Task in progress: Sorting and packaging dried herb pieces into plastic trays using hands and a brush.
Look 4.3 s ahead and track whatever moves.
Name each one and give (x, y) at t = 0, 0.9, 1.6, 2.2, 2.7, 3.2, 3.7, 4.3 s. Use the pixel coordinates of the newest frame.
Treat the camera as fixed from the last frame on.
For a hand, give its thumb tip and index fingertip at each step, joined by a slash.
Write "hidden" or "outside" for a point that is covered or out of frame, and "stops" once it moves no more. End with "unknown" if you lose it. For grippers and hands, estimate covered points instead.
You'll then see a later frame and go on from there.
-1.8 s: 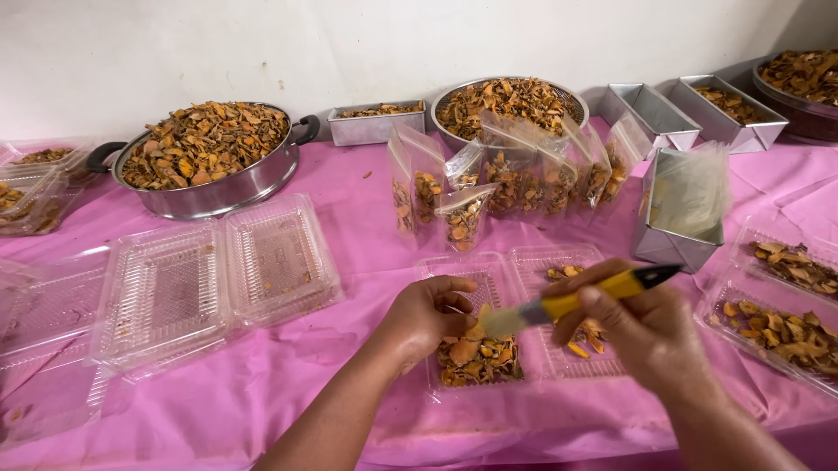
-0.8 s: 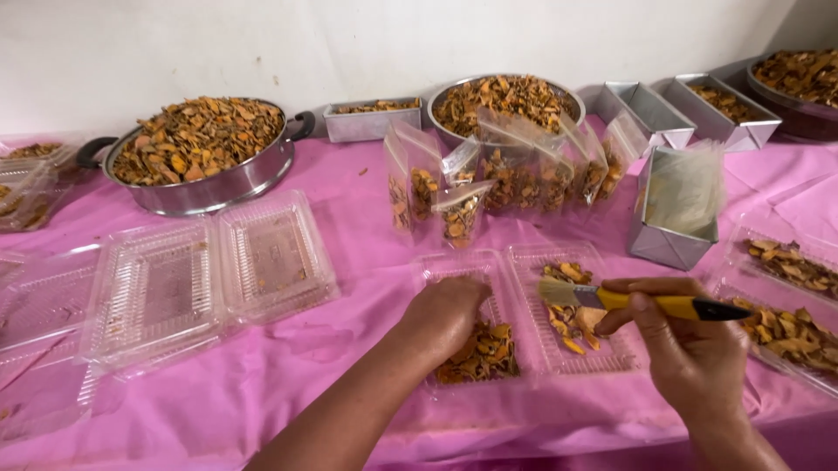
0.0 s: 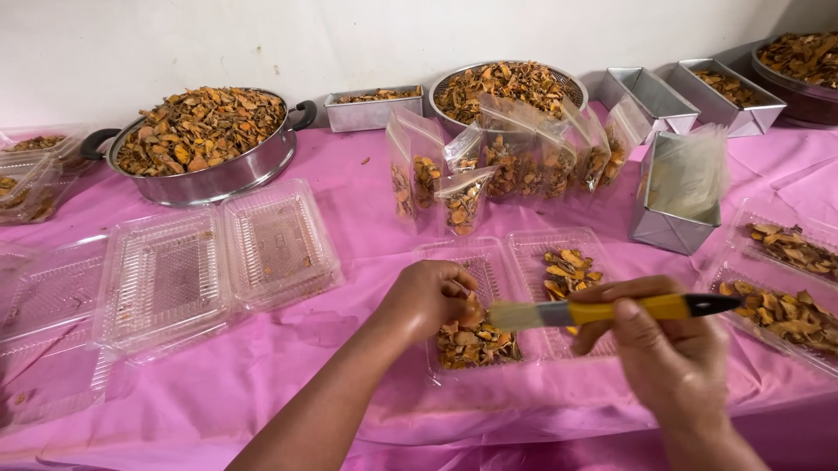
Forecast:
yellow-handled paintbrush: (610, 311) (620, 276) (578, 296) (656, 298) (630, 305) (588, 293) (654, 317) (674, 338)
left hand: (471, 314)/(478, 297) (440, 276)/(489, 245) (476, 294)/(487, 299) (469, 313)/(472, 334) (466, 323)/(485, 312) (481, 295)/(477, 282) (445, 264)/(469, 234) (475, 313)/(497, 326)
right hand: (619, 315)/(598, 307) (621, 267)/(614, 262) (595, 290)/(583, 290) (663, 289)/(656, 290) (636, 305)/(626, 302) (603, 296)/(592, 287) (660, 306)/(647, 308) (677, 328)/(665, 331)

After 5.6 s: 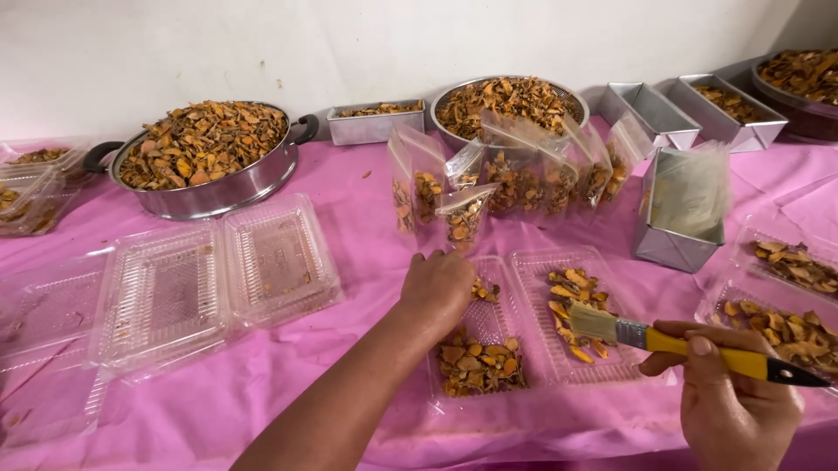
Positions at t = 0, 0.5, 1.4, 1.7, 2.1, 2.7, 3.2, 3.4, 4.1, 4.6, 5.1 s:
yellow-handled paintbrush: (689, 348) (681, 366) (620, 360) (628, 344) (670, 356) (678, 373) (649, 370) (606, 362) (634, 341) (675, 357) (690, 366)
left hand: (452, 290)/(464, 290) (439, 362)/(446, 373) (478, 334)/(481, 322) (470, 293)/(470, 288) (442, 321)/(458, 335) (472, 361)/(483, 375) (482, 337)/(505, 335) (492, 331)/(495, 324) (488, 287)/(490, 283) (482, 334)/(482, 350) (500, 342)/(504, 351)
right hand: (693, 339)/(688, 333) (684, 357)/(673, 352) (633, 368)/(623, 349) (631, 335)/(620, 331) (676, 351)/(665, 344) (679, 369)/(664, 360) (656, 378)/(641, 364) (610, 353)/(594, 350) (649, 340)/(635, 338) (683, 349)/(676, 352) (693, 361)/(687, 352)

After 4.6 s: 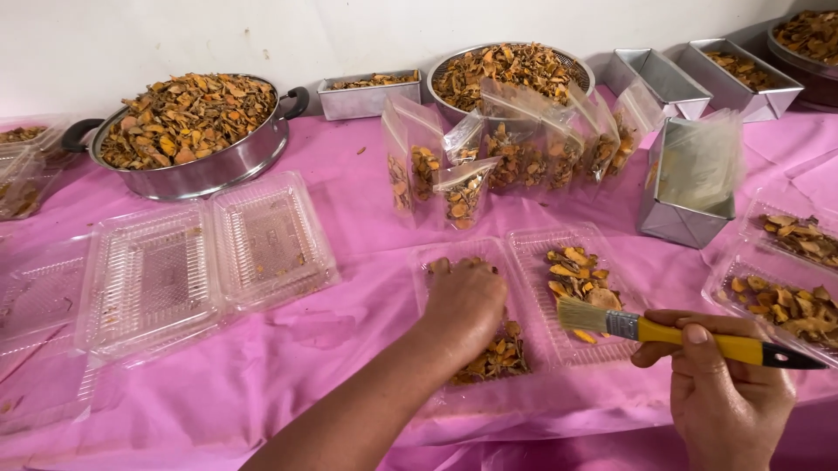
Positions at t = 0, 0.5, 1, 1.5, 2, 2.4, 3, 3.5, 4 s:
yellow-handled paintbrush: (683, 336) (700, 346) (619, 326) (691, 336) (689, 356) (673, 350) (653, 339) (610, 342) (640, 329)
left hand: (483, 314)/(482, 330) (501, 321)/(505, 330) (492, 304)/(496, 288) (457, 278)/(457, 300) (457, 343)/(471, 358) (458, 340)/(478, 355) (461, 336)/(492, 346) (487, 318)/(496, 314) (472, 276)/(473, 272)
right hand: (692, 328)/(685, 331) (703, 341)/(697, 331) (632, 333)/(616, 320) (702, 332)/(693, 335) (691, 354)/(685, 344) (674, 346)/(666, 344) (657, 334)/(648, 333) (619, 332)/(598, 329) (651, 321)/(635, 320)

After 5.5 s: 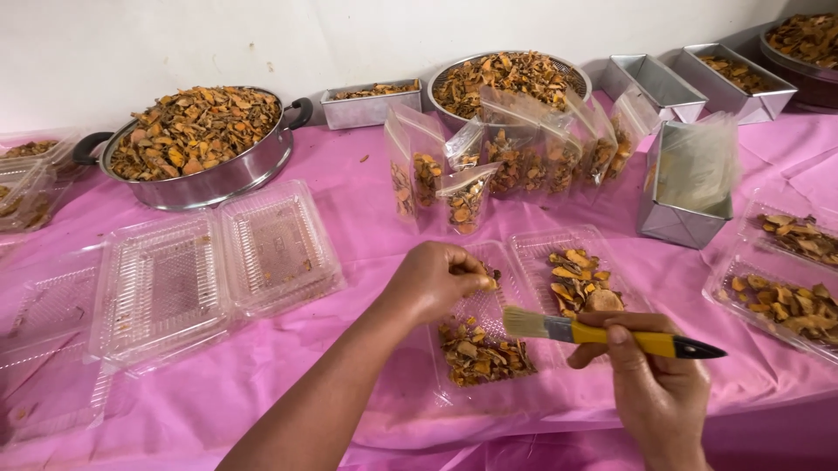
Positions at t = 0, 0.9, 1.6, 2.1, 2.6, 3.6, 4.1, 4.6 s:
yellow-handled paintbrush: (610, 336) (649, 347) (652, 349) (651, 342) (604, 325) (660, 343) (670, 352) (612, 357)
left hand: (488, 282)/(487, 283) (461, 328)/(457, 334) (449, 328)/(463, 350) (453, 314)/(461, 328) (484, 296)/(487, 288) (477, 344)/(483, 339) (490, 337)/(490, 350) (492, 309)/(499, 308)
right hand: (613, 331)/(598, 327) (653, 338)/(637, 335) (656, 343)/(641, 335) (651, 330)/(632, 324) (619, 324)/(607, 316) (670, 337)/(657, 340) (678, 344)/(665, 348) (623, 352)/(609, 346)

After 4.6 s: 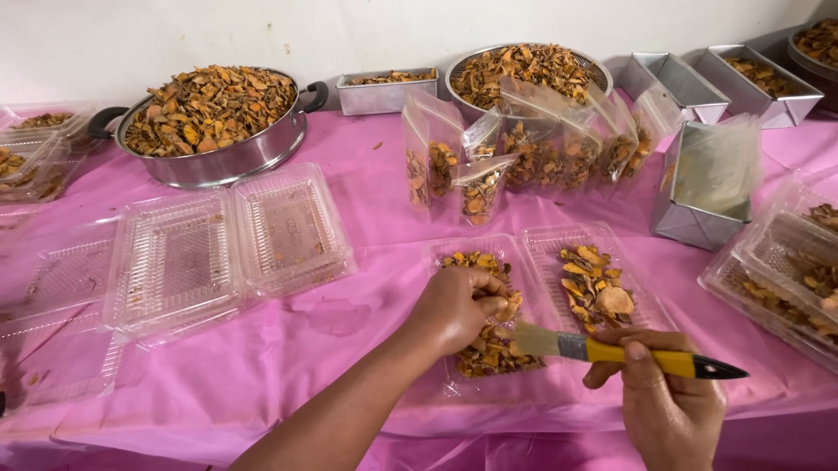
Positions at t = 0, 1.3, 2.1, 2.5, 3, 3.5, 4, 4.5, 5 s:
yellow-handled paintbrush: (623, 355) (693, 354) (710, 357) (689, 359) (632, 344) (642, 349) (673, 359) (680, 352) (652, 322)
left hand: (503, 302)/(510, 301) (499, 342)/(512, 366) (516, 349)/(527, 353) (526, 321)/(527, 330) (488, 323)/(493, 341) (492, 265)/(485, 279) (468, 340)/(480, 360) (522, 324)/(503, 338) (519, 317)/(516, 317)
right hand: (635, 350)/(620, 344) (701, 345)/(690, 344) (718, 348)/(706, 352) (699, 354)/(687, 348) (637, 335)/(625, 331) (642, 336)/(629, 337) (675, 346)/(661, 346) (693, 357)/(677, 339) (652, 317)/(643, 304)

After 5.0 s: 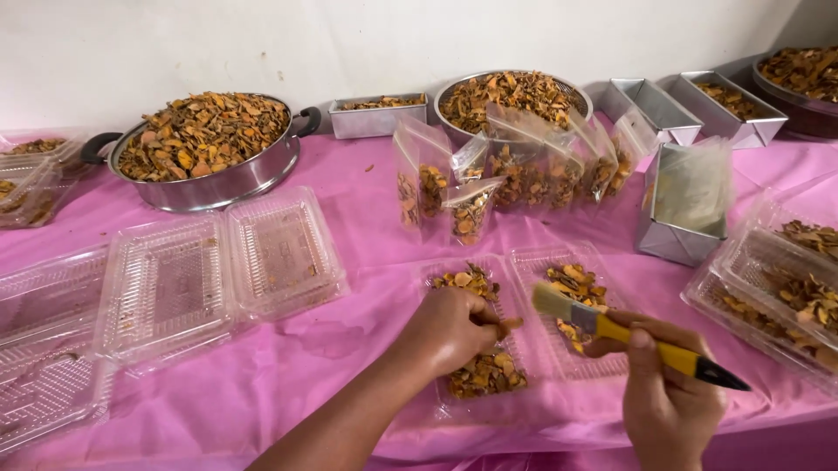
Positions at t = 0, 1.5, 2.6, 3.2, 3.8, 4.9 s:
yellow-handled paintbrush: (634, 339) (601, 376) (651, 364) (653, 371) (602, 375) (672, 376)
left hand: (507, 336)/(505, 336) (488, 321)/(487, 306) (465, 328)/(457, 354) (447, 361)/(464, 370) (496, 334)/(497, 332) (457, 353)/(472, 371)
right hand: (633, 334)/(625, 321) (602, 370)/(590, 366) (654, 358)/(647, 353) (653, 362)/(650, 362) (605, 368)/(593, 368) (674, 365)/(670, 366)

